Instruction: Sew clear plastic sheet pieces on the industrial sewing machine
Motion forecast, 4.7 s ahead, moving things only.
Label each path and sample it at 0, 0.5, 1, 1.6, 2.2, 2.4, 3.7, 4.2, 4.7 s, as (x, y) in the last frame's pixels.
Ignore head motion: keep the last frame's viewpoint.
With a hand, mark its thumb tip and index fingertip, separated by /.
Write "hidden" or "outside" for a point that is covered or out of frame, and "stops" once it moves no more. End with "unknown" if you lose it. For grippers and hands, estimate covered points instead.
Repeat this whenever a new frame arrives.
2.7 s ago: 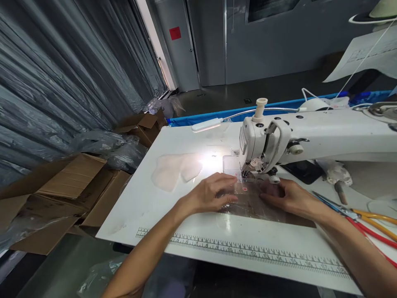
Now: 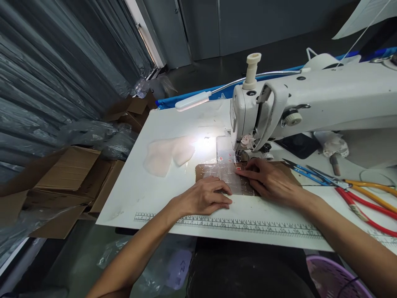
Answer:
left hand: (230, 209)/(232, 210) (229, 205)/(230, 208) (231, 211)/(233, 201) (235, 171)/(233, 164) (235, 171)/(235, 159) (235, 170)/(235, 160) (234, 172)/(236, 160) stops
right hand: (250, 180)/(236, 173) (252, 182)/(236, 176) (252, 189)/(236, 186) (249, 181)/(235, 176) stops

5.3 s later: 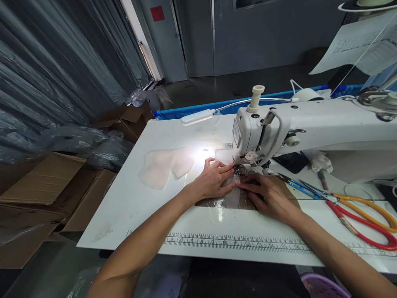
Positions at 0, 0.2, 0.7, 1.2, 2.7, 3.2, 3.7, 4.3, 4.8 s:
left hand: (236, 185)/(237, 174) (237, 186)/(236, 173) (237, 183)/(235, 171) (235, 176)/(230, 171) (232, 200)/(234, 198) (234, 193)/(234, 196) (234, 195)/(235, 197) (230, 206)/(234, 201) (231, 205)/(235, 195)
right hand: (250, 195)/(237, 188) (250, 195)/(237, 188) (250, 195)/(237, 183) (247, 192)/(237, 177) (248, 188)/(237, 180) (251, 183)/(241, 177) (249, 187)/(237, 180) (248, 190)/(236, 185) (247, 187)/(236, 181)

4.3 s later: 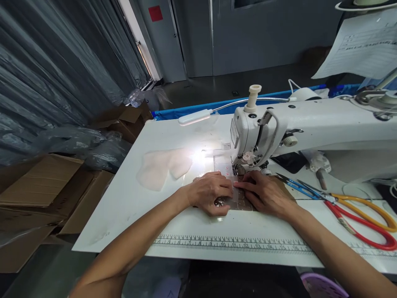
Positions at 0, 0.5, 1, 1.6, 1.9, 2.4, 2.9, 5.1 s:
clear plastic sheet piece: (228, 189) (227, 188) (226, 184) (227, 180) (226, 179) (226, 179) (225, 171) (218, 158)
left hand: (228, 208)/(232, 203) (229, 207)/(233, 197) (230, 200)/(233, 187) (232, 197)/(233, 179) (233, 196)/(233, 175) (234, 193)/(232, 174) (234, 187)/(234, 161) (214, 152)/(217, 151)
right hand: (247, 191)/(234, 186) (245, 189)/(234, 182) (246, 189)/(235, 180) (248, 187)/(238, 178) (255, 182)/(249, 180) (254, 179)/(251, 180) (251, 179)/(246, 173) unknown

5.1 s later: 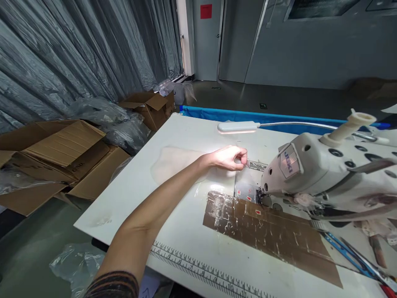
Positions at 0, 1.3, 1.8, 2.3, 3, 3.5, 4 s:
clear plastic sheet piece: (244, 175) (223, 154) (227, 154) (223, 151) hidden hidden hidden
clear plastic sheet piece: hidden hidden hidden hidden (172, 171) (171, 172) (236, 222)
left hand: (241, 167)/(245, 168) (224, 154)/(223, 155) (230, 155)/(229, 150) (222, 157)/(229, 153) (175, 153)/(175, 152) (168, 157)/(170, 156) (230, 218)/(233, 220)

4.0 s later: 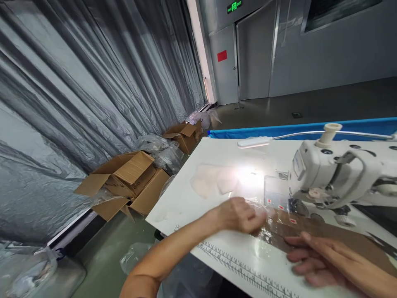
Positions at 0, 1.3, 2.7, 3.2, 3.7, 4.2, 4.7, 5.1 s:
clear plastic sheet piece: (268, 225) (291, 225) (303, 218) (301, 217) (277, 224) stops
left hand: (260, 220)/(265, 224) (276, 199)/(273, 201) (279, 197)/(281, 197) (277, 195)/(278, 194) (274, 223)/(269, 203) (264, 215)/(261, 186) (266, 213)/(257, 189) (266, 214)/(258, 190)
right hand: (306, 234)/(286, 246) (314, 214)/(312, 227) (329, 232)/(328, 234) (323, 241)/(317, 230) (296, 222)/(286, 215) (303, 231)/(286, 214) (312, 238)/(293, 221) (313, 238)/(293, 221)

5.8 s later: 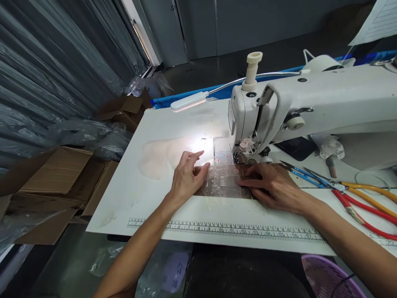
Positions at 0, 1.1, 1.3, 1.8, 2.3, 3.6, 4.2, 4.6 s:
clear plastic sheet piece: (223, 180) (226, 179) (226, 178) (227, 179) (226, 179) (227, 175) (226, 169) (226, 174)
left hand: (210, 168)/(207, 156) (231, 173)/(233, 160) (231, 173)/(233, 160) (232, 175)/(234, 161) (233, 174)/(234, 161) (235, 175)/(232, 166) (225, 152)/(223, 150) (233, 186)/(235, 183)
right hand: (252, 190)/(237, 186) (246, 181)/(234, 174) (246, 182)/(234, 175) (246, 183)/(235, 176) (247, 184)/(235, 177) (246, 183)/(235, 170) (252, 176)/(241, 170) (253, 174)/(242, 172)

